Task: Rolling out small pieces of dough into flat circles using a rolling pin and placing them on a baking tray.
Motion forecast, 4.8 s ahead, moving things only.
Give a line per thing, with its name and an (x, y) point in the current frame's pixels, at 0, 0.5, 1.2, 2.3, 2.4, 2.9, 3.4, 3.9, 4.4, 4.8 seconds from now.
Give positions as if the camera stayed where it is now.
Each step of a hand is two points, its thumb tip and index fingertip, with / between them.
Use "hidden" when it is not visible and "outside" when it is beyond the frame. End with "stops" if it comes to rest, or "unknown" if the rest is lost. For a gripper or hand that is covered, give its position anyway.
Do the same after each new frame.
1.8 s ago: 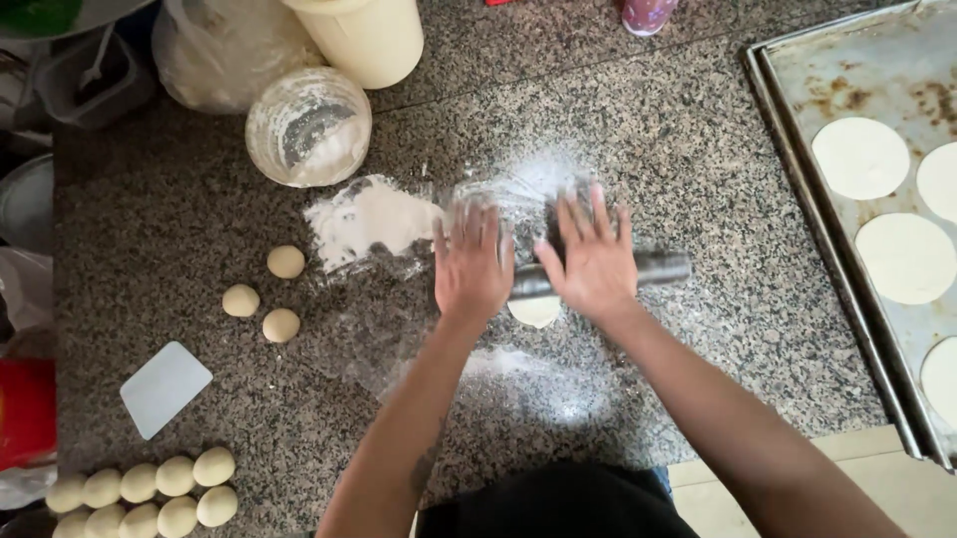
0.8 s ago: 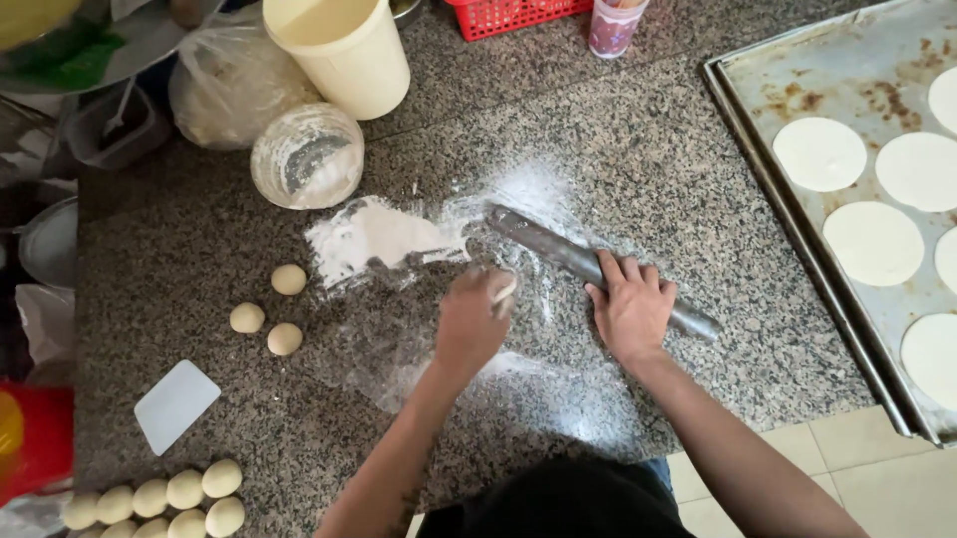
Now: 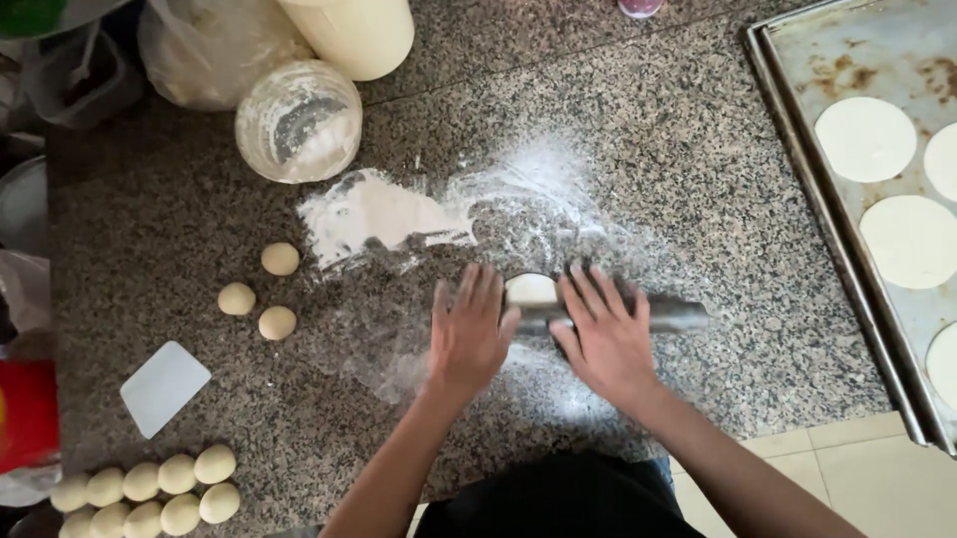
dark metal rolling pin: (574, 318) (569, 297) (637, 274) (567, 277) (571, 305) (626, 302) (636, 278) (571, 312) (570, 301) (615, 328)
flattened dough round: (531, 302) (531, 302) (536, 323) (536, 303) (536, 303) (536, 303) (550, 311) (544, 303) stops
left hand: (514, 307)/(497, 273) (514, 270)/(500, 230) (547, 306)/(528, 291) (498, 222)/(482, 189) (507, 267)/(492, 229) (510, 325)/(501, 287) (536, 314)/(525, 295) (514, 280)/(492, 247) (512, 285)/(500, 243) (515, 337)/(513, 300)
right hand: (550, 314)/(560, 274) (541, 283)/(566, 230) (627, 298)/(644, 259) (544, 235)/(576, 185) (541, 280)/(572, 225) (620, 326)/(627, 289) (622, 302)/(639, 262) (553, 289)/(565, 247) (547, 292)/(572, 239) (605, 346)/(606, 309)

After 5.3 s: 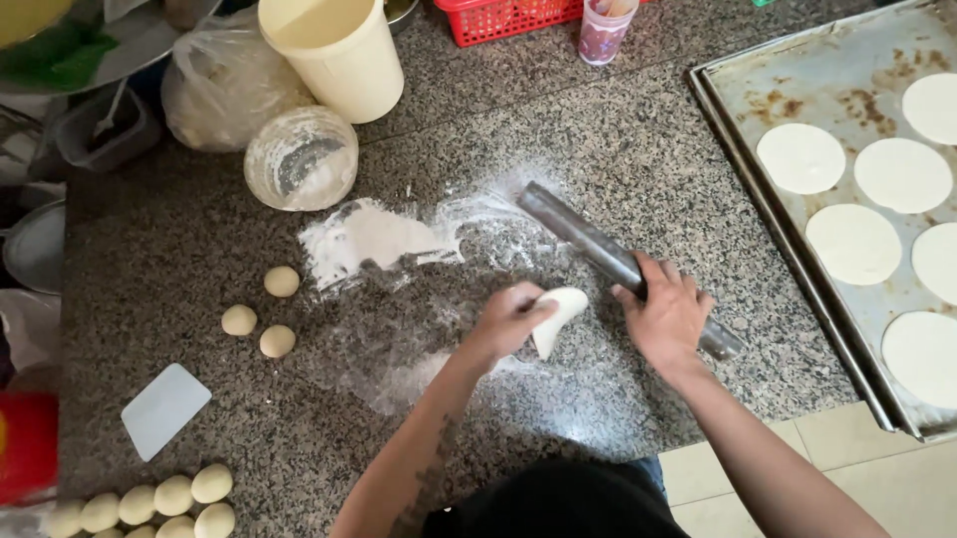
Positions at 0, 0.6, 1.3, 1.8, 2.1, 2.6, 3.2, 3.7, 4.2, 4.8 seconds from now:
dark metal rolling pin: (628, 271) (546, 299) (558, 335) (641, 278) (606, 269) (547, 304) (560, 310) (660, 282) (646, 265) (532, 328)
flattened dough round: (556, 317) (526, 301) (526, 301) (535, 322) (534, 305) (531, 292) (531, 292) (543, 308) (579, 328) (510, 300)
left hand: (563, 313)/(552, 303) (495, 271)/(478, 240) (501, 353)/(508, 318) (541, 298)/(518, 280) (512, 309)/(502, 292) (497, 274)/(481, 242) (509, 327)/(504, 287) (543, 297)/(527, 263) (561, 322)/(554, 307) (477, 339)/(461, 308)
right hand: (613, 293)/(630, 259) (529, 277)/(542, 239) (560, 348)/(545, 313) (630, 299)/(647, 264) (597, 293)/(608, 257) (538, 275)/(549, 238) (548, 325)/(563, 276) (646, 306)/(665, 271) (634, 287)/(657, 255) (535, 346)/(524, 311)

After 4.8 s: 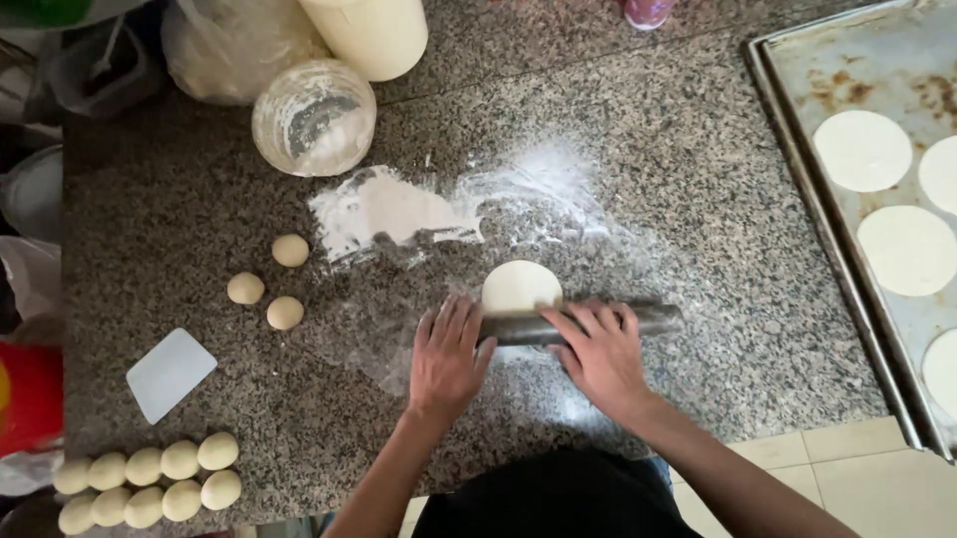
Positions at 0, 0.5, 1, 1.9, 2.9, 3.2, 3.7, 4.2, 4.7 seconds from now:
dark metal rolling pin: (552, 326) (547, 271) (588, 325) (579, 318) (579, 345) (662, 281) (638, 269) (579, 291) (583, 319)
flattened dough round: (522, 297) (522, 297) (522, 297) (522, 297) (522, 297) (553, 307) (562, 306) (557, 291) (557, 291)
left hand: (493, 334)/(478, 300) (493, 222)/(472, 186) (490, 335)/(489, 295) (510, 318)/(504, 284) (511, 360)/(522, 323) (547, 289)/(533, 253) (526, 306)/(524, 288) (523, 245)/(506, 207) (524, 321)/(522, 281)
right hand: (553, 344)/(544, 307) (533, 229)/(561, 188) (587, 344)/(585, 309) (577, 333)/(573, 300) (586, 358)/(577, 324) (651, 305)/(671, 271) (629, 297)/(646, 263) (570, 258)/(588, 218) (569, 328)/(583, 277)

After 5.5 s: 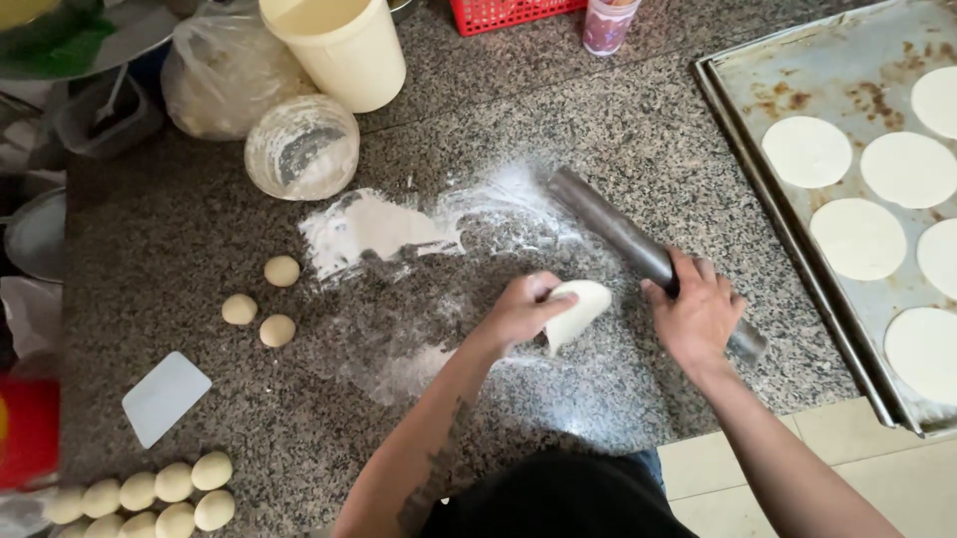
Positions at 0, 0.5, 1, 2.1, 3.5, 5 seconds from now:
dark metal rolling pin: (653, 260) (557, 324) (559, 271) (648, 259) (604, 313) (560, 274)
flattened dough round: (576, 311) (539, 284) (539, 284) (568, 300) (549, 296) (549, 296)
left hand: (572, 304)/(564, 298) (504, 322)/(491, 292) (514, 223)/(497, 190) (558, 290)/(552, 286) (510, 314)/(509, 278) (507, 221)/(487, 188)
right hand: (642, 288)/(663, 255) (560, 334)/(554, 301) (554, 227)/(580, 188) (638, 285)/(660, 252) (607, 334)/(602, 297) (554, 223)/(580, 189)

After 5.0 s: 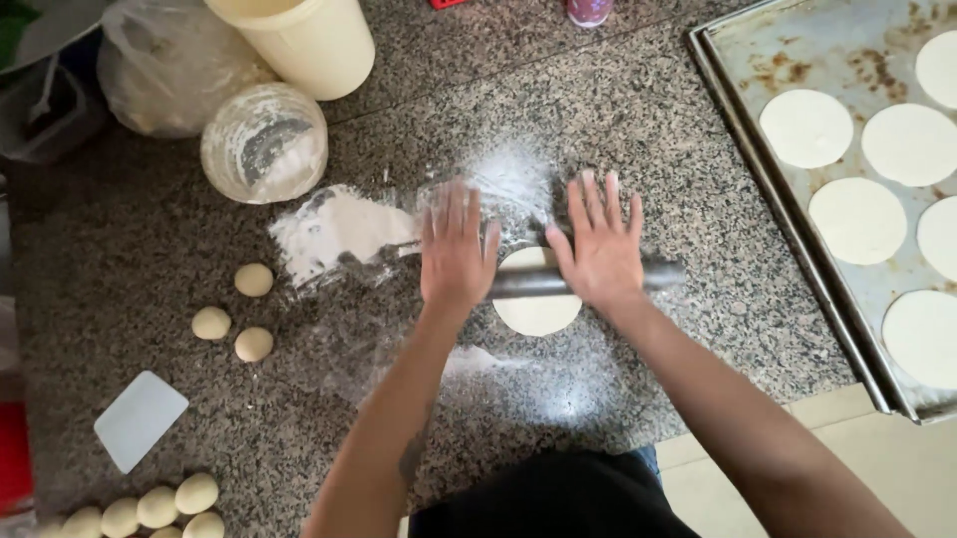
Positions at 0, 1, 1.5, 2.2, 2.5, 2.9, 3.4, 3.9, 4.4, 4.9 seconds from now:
dark metal rolling pin: (556, 279) (622, 315) (668, 265) (560, 311) (553, 286) (568, 336) (657, 281) (588, 293) (549, 275) (555, 280)
flattened dough round: (537, 291) (537, 291) (577, 311) (536, 289) (536, 289) (536, 289) (548, 308) (536, 289) stops
left hand: (497, 223)/(473, 187) (518, 322)/(515, 285) (589, 304)/(575, 292) (511, 285)/(488, 249) (496, 225)/(479, 190) (497, 349)/(504, 313) (553, 281)/(533, 276) (496, 310)/(482, 272) (497, 221)/(468, 184) (507, 242)/(480, 197)
right hand: (548, 226)/(576, 185) (612, 333)/(612, 299) (656, 291)/(678, 255) (549, 301)/(561, 259) (545, 244)/(571, 197) (575, 353)/(563, 314) (649, 309)/(672, 272) (589, 311)/(590, 277) (544, 230)/(561, 192) (547, 236)/(569, 195)

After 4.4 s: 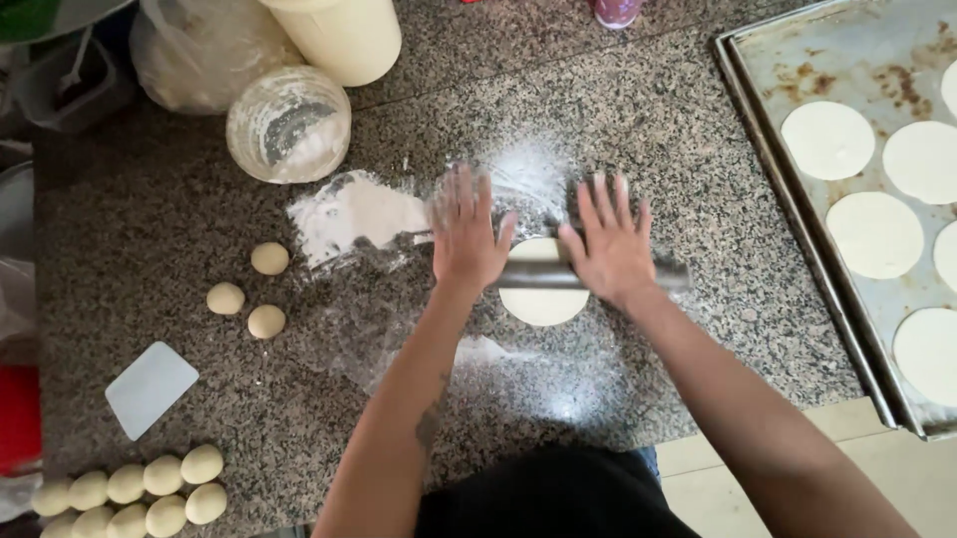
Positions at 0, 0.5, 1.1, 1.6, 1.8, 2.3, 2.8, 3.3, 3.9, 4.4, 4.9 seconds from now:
dark metal rolling pin: (562, 275) (568, 280) (618, 312) (687, 271) (660, 262) (562, 315) (560, 314) (670, 289) (629, 276) (566, 296) (565, 306)
flattened dough round: (544, 282) (544, 282) (544, 282) (579, 313) (567, 301) (542, 287) (542, 287) (552, 303) (542, 290) stops
left hand: (511, 218)/(483, 179) (521, 240)/(495, 193) (512, 313)/(504, 275) (583, 294)/(570, 282) (548, 293)/(534, 285) (512, 299)/(493, 262) (511, 316)/(507, 277) (547, 283)/(533, 246) (506, 303)/(496, 274) (514, 247)/(491, 204) (515, 282)/(499, 241)
right hand: (560, 229)/(577, 191) (562, 235)/(585, 195) (611, 334)/(614, 298) (670, 298)/(698, 263) (649, 286)/(668, 253) (553, 311)/(561, 267) (547, 319)/(558, 268) (654, 315)/(678, 278) (617, 300)/(632, 263) (555, 258)/(573, 222) (558, 282)/(574, 236)

